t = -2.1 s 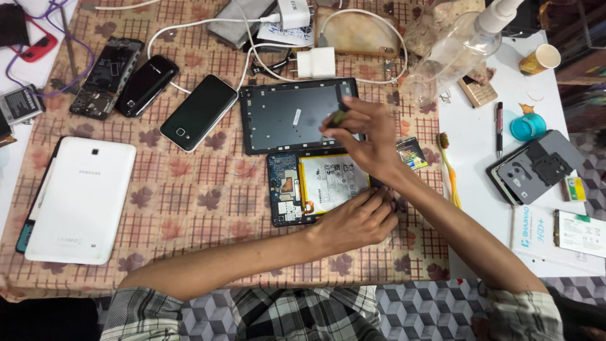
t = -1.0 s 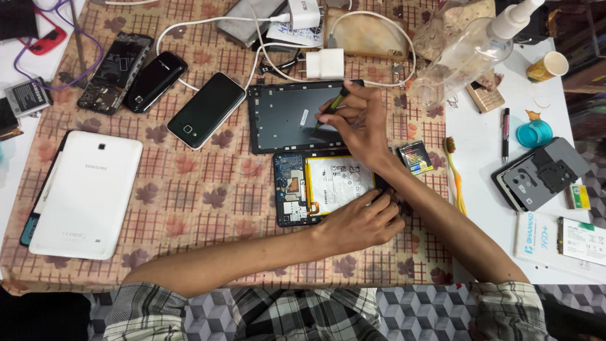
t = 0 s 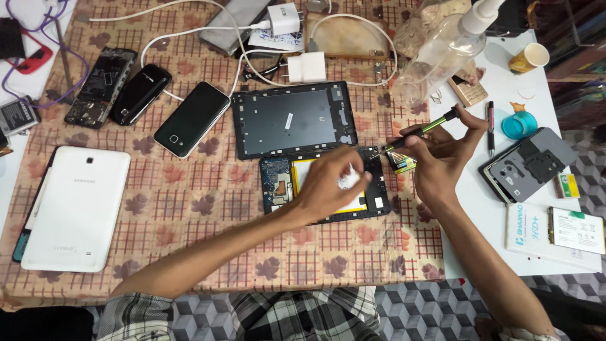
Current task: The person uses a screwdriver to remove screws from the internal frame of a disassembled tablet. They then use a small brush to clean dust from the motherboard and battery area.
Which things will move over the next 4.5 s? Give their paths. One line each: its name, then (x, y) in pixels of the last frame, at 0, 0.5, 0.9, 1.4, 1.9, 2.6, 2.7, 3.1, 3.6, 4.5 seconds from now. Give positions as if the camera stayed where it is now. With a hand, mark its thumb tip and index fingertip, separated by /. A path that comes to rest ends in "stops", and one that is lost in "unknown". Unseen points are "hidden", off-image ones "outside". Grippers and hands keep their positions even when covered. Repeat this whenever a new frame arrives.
green and black precision screwdriver: (419, 132) (414, 136) (413, 137) (413, 137) (413, 137) (412, 142) (412, 141) (412, 144) stops
left hand: (368, 178)/(360, 174) (370, 174)/(372, 157) (370, 173)/(368, 166) stops
right hand: (409, 135)/(454, 115) (408, 138)/(449, 114) (407, 139)/(447, 116) (406, 139)/(445, 116) (405, 141)/(447, 117) (404, 145)/(446, 122) (404, 145)/(445, 124) (401, 150)/(446, 129) stops

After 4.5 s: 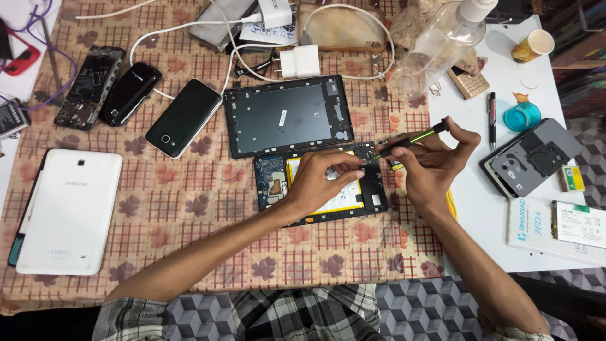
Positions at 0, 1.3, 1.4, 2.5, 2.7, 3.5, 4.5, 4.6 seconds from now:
green and black precision screwdriver: (406, 143) (412, 161) (411, 163) (413, 161) (412, 163) (410, 164) (417, 154) (417, 154)
left hand: (362, 176)/(360, 164) (370, 208)/(369, 192) (372, 205)/(373, 183) (372, 205)/(365, 195) (371, 206)/(367, 194) (371, 204)/(370, 189) (373, 195)/(371, 179) (371, 193)/(369, 181)
right hand: (396, 147)/(443, 128) (408, 171)/(441, 150) (407, 172)/(441, 151) (412, 169)/(444, 147) (409, 173)/(438, 151) (406, 173)/(435, 148) (407, 161)/(453, 139) (406, 160)/(451, 139)

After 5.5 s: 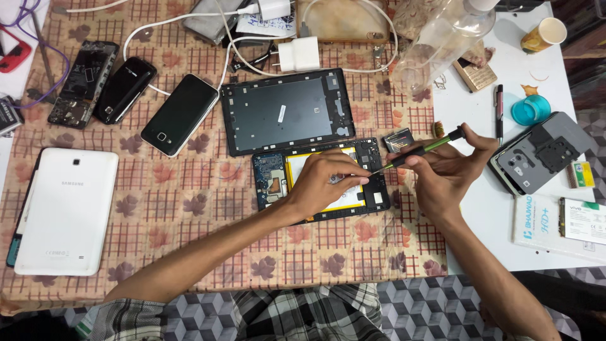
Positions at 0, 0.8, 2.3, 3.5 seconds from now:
left hand: (365, 184)/(367, 176) (366, 183)/(363, 175) (366, 183)/(365, 168) (371, 207)/(371, 194)
right hand: (409, 155)/(458, 135) (403, 160)/(455, 143) (414, 152)/(467, 142) (396, 165)/(430, 142)

